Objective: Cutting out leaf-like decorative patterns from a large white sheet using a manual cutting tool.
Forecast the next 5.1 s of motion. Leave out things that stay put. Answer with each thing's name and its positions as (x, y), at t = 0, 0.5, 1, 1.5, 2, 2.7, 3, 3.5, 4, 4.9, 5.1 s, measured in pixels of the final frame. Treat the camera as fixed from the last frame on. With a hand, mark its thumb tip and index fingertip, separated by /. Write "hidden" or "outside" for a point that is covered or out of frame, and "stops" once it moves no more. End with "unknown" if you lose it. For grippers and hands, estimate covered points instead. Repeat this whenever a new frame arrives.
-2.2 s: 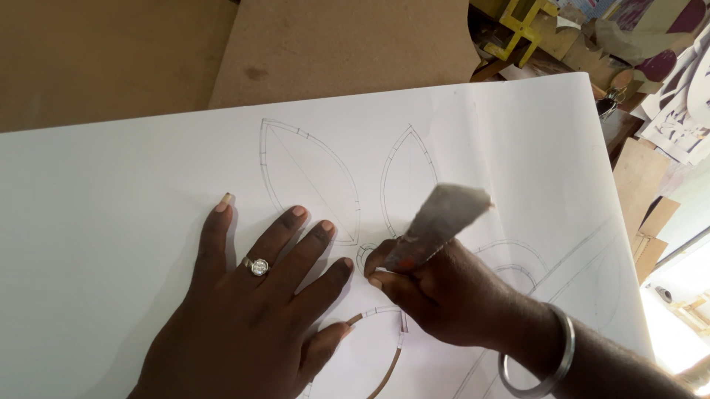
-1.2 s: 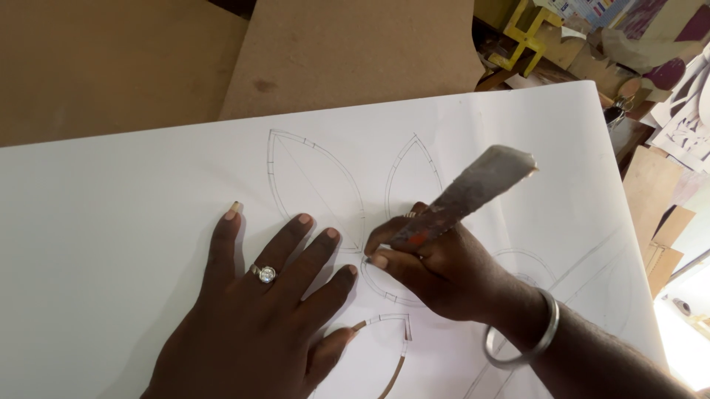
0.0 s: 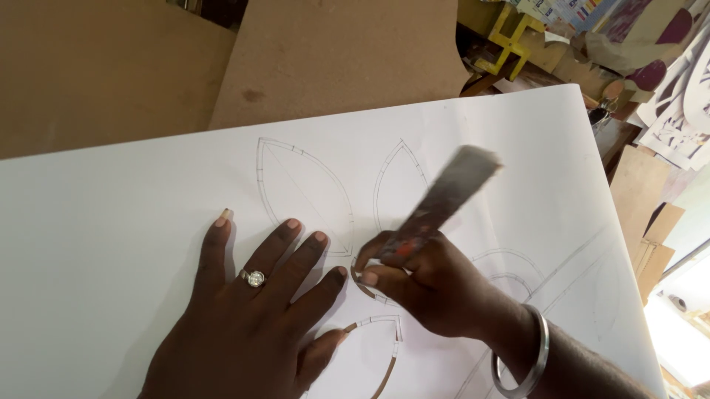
flat metal cutting blade with red mark: (433, 213) (494, 274) (442, 195) (422, 206) (430, 196) (412, 214) (360, 229) (368, 210) (381, 193) (404, 204) (412, 212)
right hand: (368, 277)/(361, 274) (418, 303)/(414, 308) (372, 243)/(373, 247) (357, 248)/(365, 259) (368, 251)/(366, 253) (361, 264)/(361, 259) (355, 268)/(356, 269) (353, 261)/(375, 258) (360, 250)/(389, 263) (371, 261)/(389, 268) (375, 265)/(400, 273)

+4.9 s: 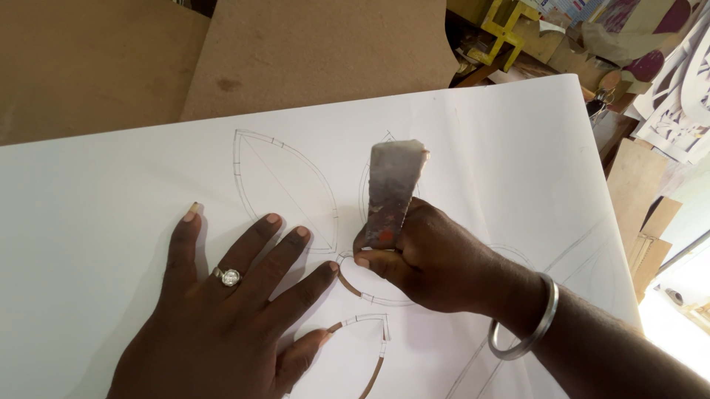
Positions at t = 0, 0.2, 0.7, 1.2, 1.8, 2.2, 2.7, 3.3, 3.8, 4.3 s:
flat metal cutting blade with red mark: (389, 199) (397, 207) (401, 217) (414, 220) (476, 241) (460, 228) (436, 201) (376, 208) (332, 237) (347, 211)
right hand: (358, 257)/(376, 264) (362, 261)/(387, 268) (376, 269)/(378, 269) (383, 271)/(385, 273) (400, 263)/(396, 273) (392, 269)/(388, 283) (364, 256)/(361, 252) (343, 271)/(344, 265) (343, 276)/(393, 258) (336, 270)/(349, 264)

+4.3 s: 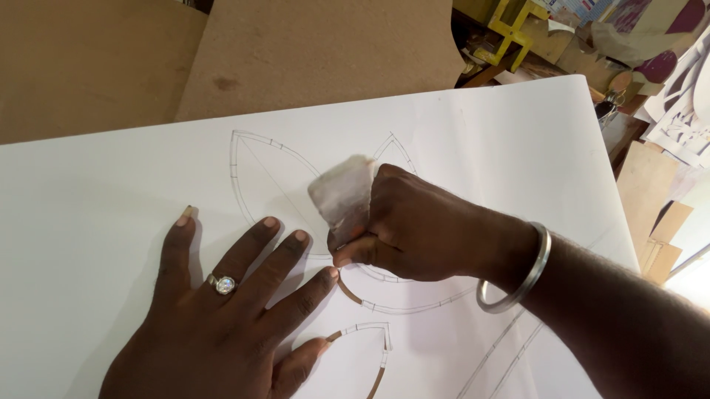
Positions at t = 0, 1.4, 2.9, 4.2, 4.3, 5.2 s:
flat metal cutting blade with red mark: (345, 207) (395, 189) (435, 207) (496, 208) stops
thin curved white paper strip: (360, 268) (360, 268) (360, 268) (366, 269) (366, 267) (370, 245)
left hand: (319, 343)/(316, 270) (317, 342)/(317, 267) (333, 330)/(331, 250) (339, 268)/(355, 258) (339, 270)/(353, 262) (336, 262)/(356, 257)
right hand: (333, 266)/(347, 261) (354, 254)/(372, 256) (378, 274)/(378, 268) (407, 252)/(403, 253) stops

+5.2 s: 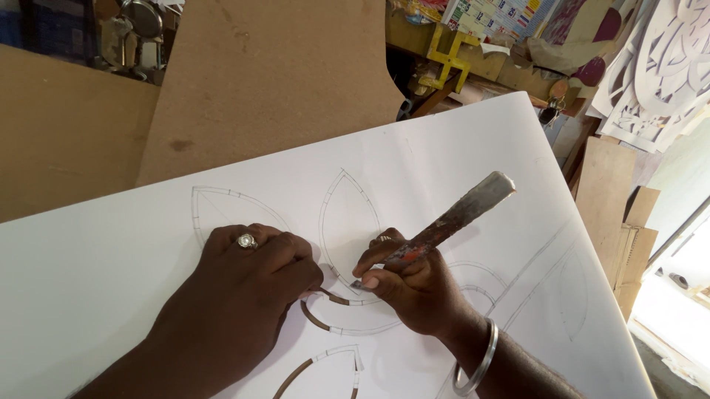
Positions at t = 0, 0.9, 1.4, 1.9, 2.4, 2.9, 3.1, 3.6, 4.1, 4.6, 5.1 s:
flat metal cutting blade with red mark: (438, 229) (440, 231) (438, 232) (440, 232) (436, 234) (342, 231) (325, 237) (304, 252) (250, 289) (310, 230) (350, 229)
thin curved white paper strip: (330, 273) (312, 322) (315, 319) (332, 281) hidden hidden hidden hidden hidden hidden hidden
left hand: (294, 295)/(314, 287) (280, 319)/(303, 304) (280, 316)/(295, 293) (294, 289)/(306, 283) outside/(298, 381) (292, 368)/(283, 316) (293, 368)/(283, 315) (290, 367)/(280, 312) (288, 368)/(279, 310) (287, 369)/(280, 316) (288, 372)/(280, 317)
right hand: (360, 280)/(360, 278) (358, 282)/(361, 278) (359, 284)/(362, 286) (358, 284)/(359, 280) (355, 286)/(356, 282) (298, 297)/(302, 290) (287, 304)/(296, 297) (284, 308)/(300, 299) (287, 311)/(305, 291) (286, 297)/(295, 292) (291, 287)/(314, 297)

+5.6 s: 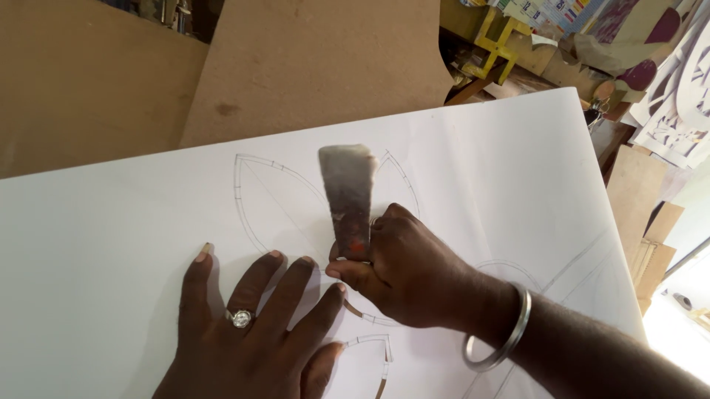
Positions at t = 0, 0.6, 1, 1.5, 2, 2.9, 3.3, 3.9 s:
flat metal cutting blade with red mark: (351, 208) (340, 241) (377, 206) (464, 215) (534, 351) (546, 268) (528, 239) (559, 265)
left hand: (331, 348)/(327, 294) (332, 349)/(330, 290) (331, 348)/(327, 292) (338, 354)/(333, 292) (357, 365)/(350, 291) (378, 373)/(378, 288) (376, 360)/(376, 285) (375, 360)/(380, 288)
right hand: (329, 270)/(360, 283) (331, 292)/(350, 279) (345, 279)/(363, 282) (391, 264)/(391, 264) (442, 348)/(438, 345) (472, 275)/(463, 280) (461, 268)/(464, 290) (485, 269)/(474, 274)

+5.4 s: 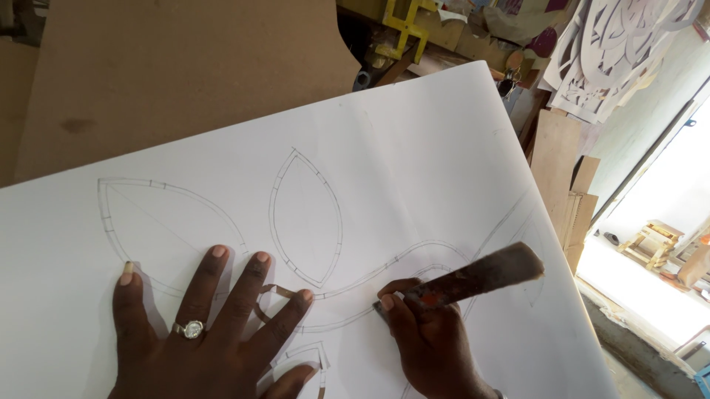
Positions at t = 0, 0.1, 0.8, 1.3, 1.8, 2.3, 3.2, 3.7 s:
flat metal cutting blade with red mark: (459, 284) (449, 270) (477, 281) (473, 281) (458, 264) (475, 276) (493, 343) (455, 312)
left hand: (304, 371)/(296, 297) (305, 371)/(297, 295) (303, 372)/(295, 298) (305, 374)/(295, 299) (305, 372)/(293, 299) (308, 371)/(294, 299) (331, 380)/(321, 302) (333, 377)/(319, 307)
right hand: (387, 301)/(382, 304) (385, 294)/(382, 301) (405, 293)/(399, 295) (403, 295)/(400, 305) (398, 289)/(393, 295) (403, 295)/(399, 303) (417, 346)/(415, 345) (380, 323)/(377, 318)

